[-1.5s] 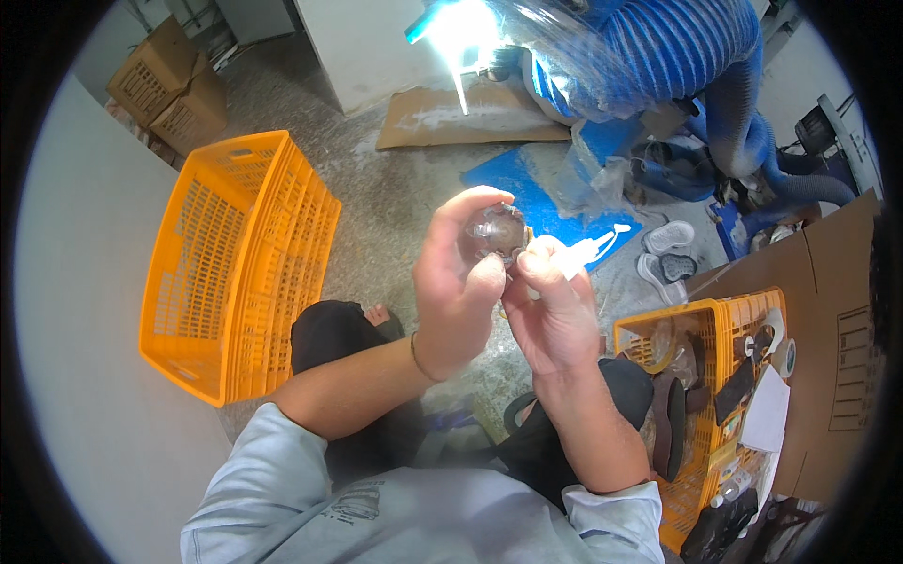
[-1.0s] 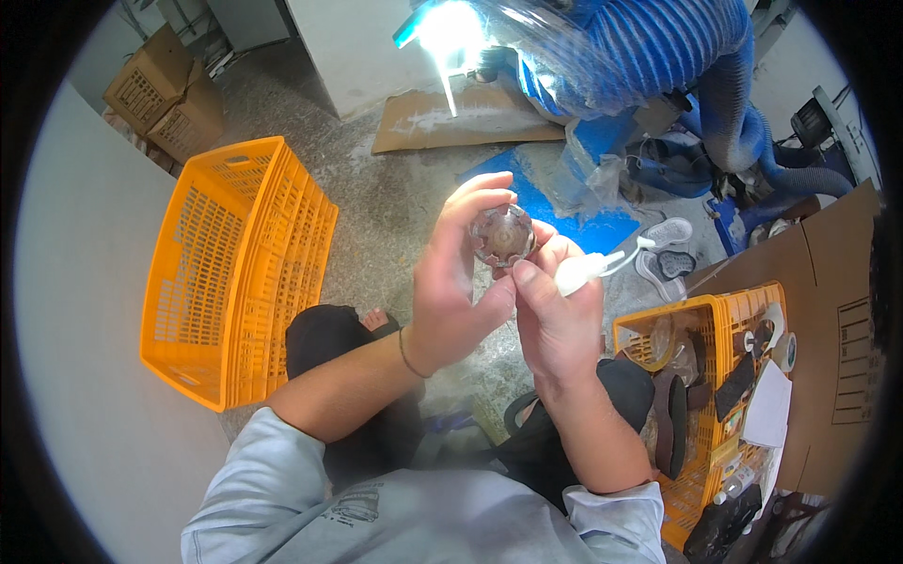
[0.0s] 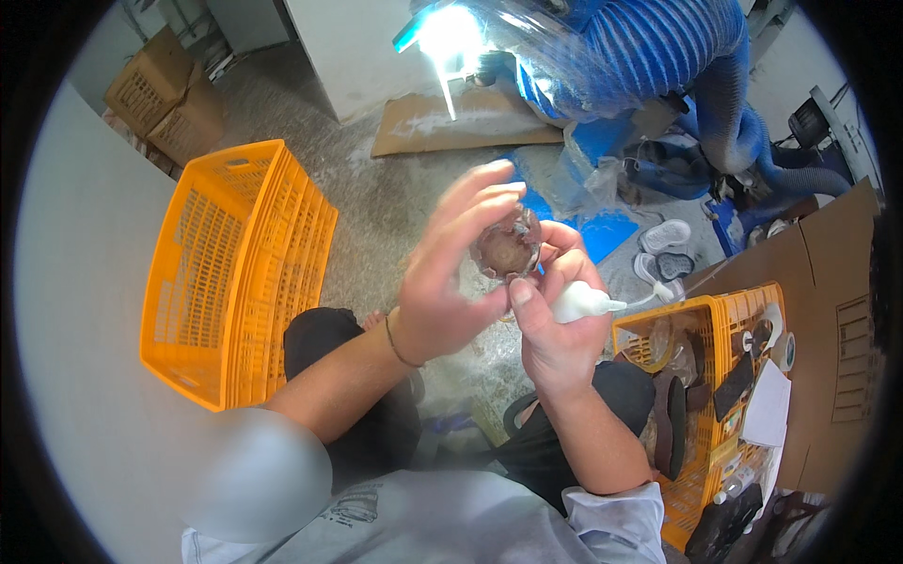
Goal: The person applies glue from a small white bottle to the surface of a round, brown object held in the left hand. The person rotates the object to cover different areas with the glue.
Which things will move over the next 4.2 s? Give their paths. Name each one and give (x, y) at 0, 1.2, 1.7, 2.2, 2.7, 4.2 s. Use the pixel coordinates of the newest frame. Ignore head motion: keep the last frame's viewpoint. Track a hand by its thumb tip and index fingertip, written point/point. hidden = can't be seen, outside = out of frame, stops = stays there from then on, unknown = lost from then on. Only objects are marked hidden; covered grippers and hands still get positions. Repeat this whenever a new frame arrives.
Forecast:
round brown sanding head: (506, 244) (479, 201) (498, 278) (506, 294) stops
small white glue bottle: (580, 302) (548, 312) (552, 334) (547, 330) (542, 326) (542, 324)
left hand: (514, 278)/(501, 183) (452, 215)/(489, 180) (479, 290)/(503, 252) (490, 321)/(512, 259) (487, 319)/(508, 257) (498, 321)/(513, 266)
right hand: (506, 283)/(536, 290) (479, 305)/(516, 301) (526, 347)/(546, 313) (553, 343)/(553, 311) (547, 340)/(546, 309) (553, 346)/(550, 313)

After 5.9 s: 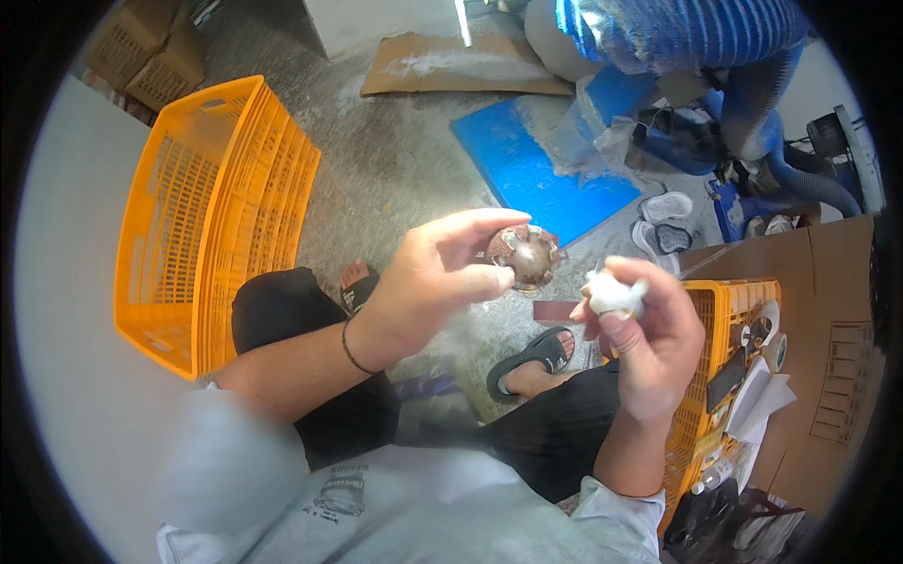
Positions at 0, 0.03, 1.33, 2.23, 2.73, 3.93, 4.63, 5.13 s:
round brown sanding head: (523, 257) (524, 254) (521, 183) (516, 181) (521, 183) (528, 193) (536, 193) (531, 199)
small white glue bottle: (612, 295) (618, 291) (592, 241) (600, 244) (609, 248) (614, 255) (620, 247) (616, 256)
left hand: (509, 286)/(525, 222) (507, 280)/(523, 218) (512, 205)/(513, 163) (509, 213)/(492, 153) (512, 221)/(496, 145) (519, 231)/(500, 147) (530, 238)/(507, 149) (512, 238)/(503, 149)
right hand: (584, 325)/(600, 276) (595, 315)/(605, 266) (544, 215)/(546, 194) (544, 214)/(554, 222) (550, 221)/(568, 232) (554, 224)/(545, 191) (564, 223)/(546, 186) (555, 227)/(557, 213)

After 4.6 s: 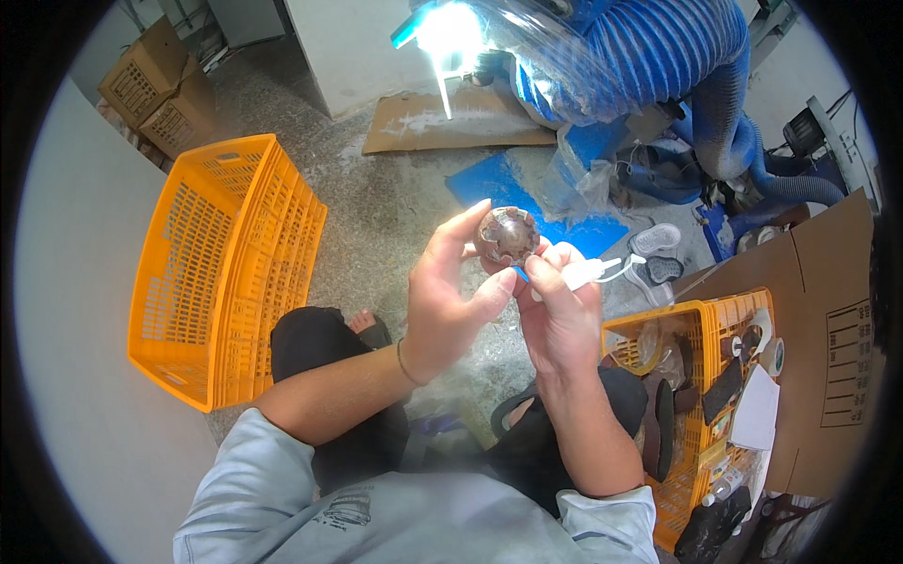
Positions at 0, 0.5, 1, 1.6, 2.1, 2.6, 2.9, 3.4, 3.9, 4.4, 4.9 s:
round brown sanding head: (508, 237) (505, 242) (498, 243) (496, 241) (493, 240) (517, 259) (503, 275) (494, 282) (498, 277) (503, 266) (500, 263)
small white glue bottle: (580, 274) (578, 282) (567, 277) (564, 274) (562, 274) (578, 319) (558, 344) (562, 338) (569, 328) (569, 294) (566, 288)
left hand: (506, 274)/(484, 204) (492, 275)/(481, 204) (496, 272)/(477, 209) (496, 269)/(476, 211) (491, 269)/(471, 210) (509, 306)/(502, 220) (513, 309)/(496, 237) (517, 303)/(494, 242) (520, 295)/(499, 239) (514, 284)/(498, 237) (512, 288)/(495, 239)
right hand: (531, 258)/(516, 231) (524, 263)/(527, 252) (521, 264)/(538, 272) (520, 263)/(536, 266) (511, 260)/(529, 265) (519, 294)/(549, 308) (504, 318)/(536, 330) (495, 321)/(527, 327) (502, 313)/(532, 324) (522, 289)/(542, 301) (521, 287)/(541, 298)

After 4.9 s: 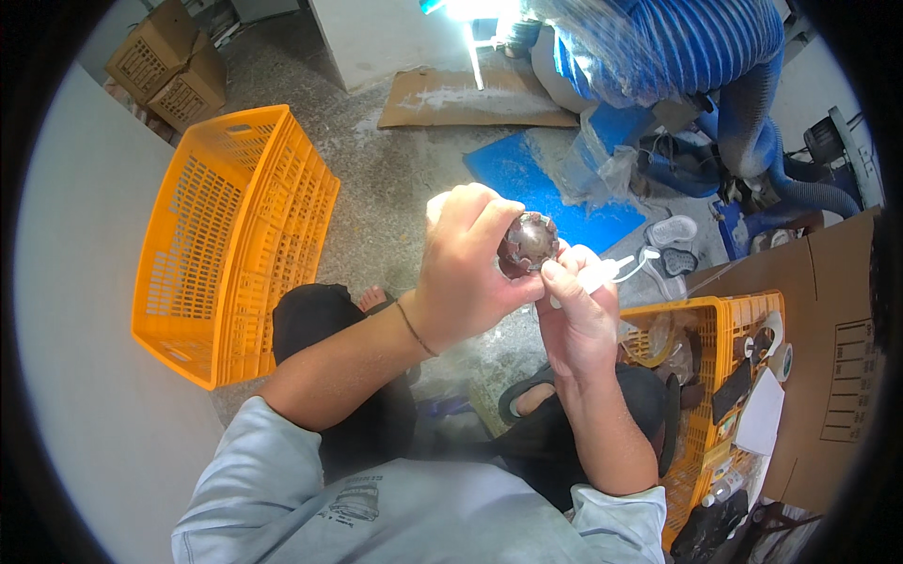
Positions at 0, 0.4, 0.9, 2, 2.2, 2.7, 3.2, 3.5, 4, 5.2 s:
round brown sanding head: (528, 244) (530, 248) (535, 236) (534, 280) (530, 278) (528, 276) (528, 276) (528, 276) (528, 278) (562, 286)
small white glue bottle: (595, 275) (598, 278) (597, 275) (580, 320) (571, 316) (566, 317) (565, 317) (565, 317) (564, 318) (607, 319)
left hand: (538, 271)/(525, 218) (539, 272)/(525, 219) (541, 267)/(533, 200) (531, 316)/(533, 249) (526, 312)/(524, 248) (533, 311)/(525, 249) (524, 307)/(525, 248) (522, 309)/(526, 248) (524, 310)/(526, 248) (538, 325)/(556, 248)
right hand: (549, 271)/(569, 284) (551, 274)/(570, 282) (542, 263)/(555, 242) (570, 329)/(583, 295) (565, 328)/(575, 300) (561, 329)/(569, 299) (564, 342)/(566, 300) (566, 348)/(567, 300) (570, 345)/(568, 302) (558, 317)/(587, 311)

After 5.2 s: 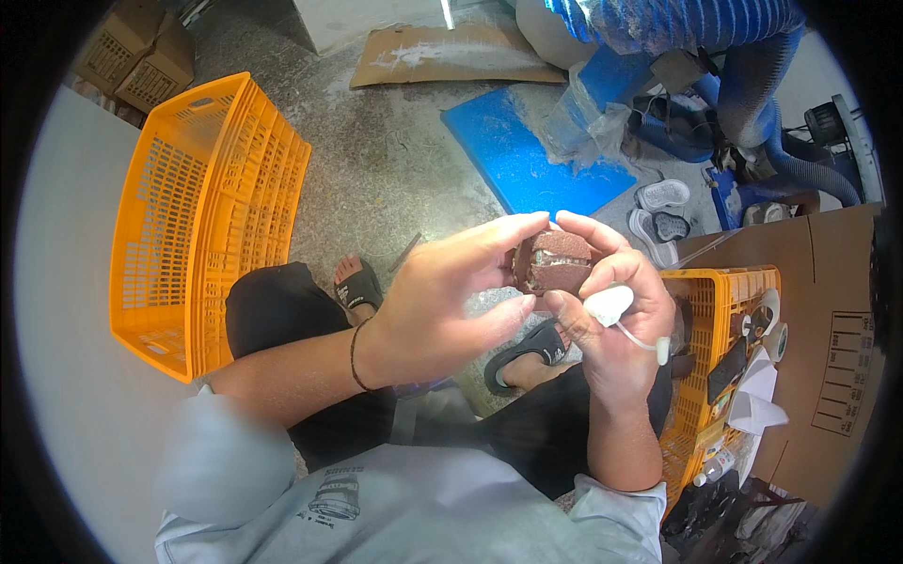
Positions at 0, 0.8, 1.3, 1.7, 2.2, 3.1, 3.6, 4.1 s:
small white glue bottle: (607, 305) (597, 319) (596, 321) (597, 325) (595, 317) (595, 306) (598, 312) (596, 321)
left hand: (524, 310)/(545, 217) (518, 305)/(538, 222) (515, 303)/(541, 222) (513, 307)/(542, 225) (513, 302)/(536, 224) stops

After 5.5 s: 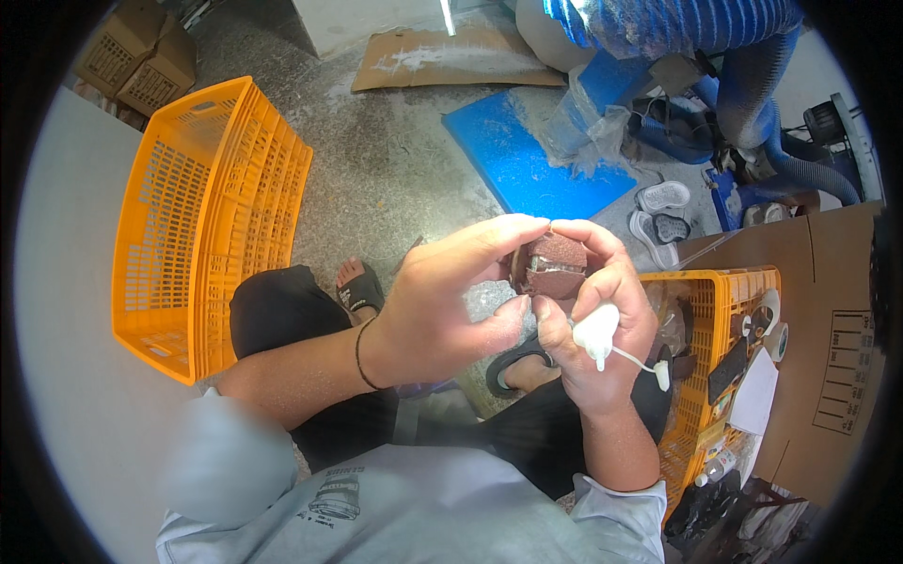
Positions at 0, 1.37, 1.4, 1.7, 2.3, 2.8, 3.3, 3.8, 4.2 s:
small white glue bottle: (595, 331) (601, 324) (601, 323) (603, 316) (602, 323) (601, 333) (600, 341) (611, 328) (629, 304)
right hand: (535, 306)/(579, 312) (532, 300)/(581, 307) (533, 300)/(580, 307) (536, 301)/(579, 308) (538, 301)/(577, 310) (529, 307)/(581, 315) (532, 310)/(581, 319) (535, 304)/(589, 311) (558, 292)/(599, 299)

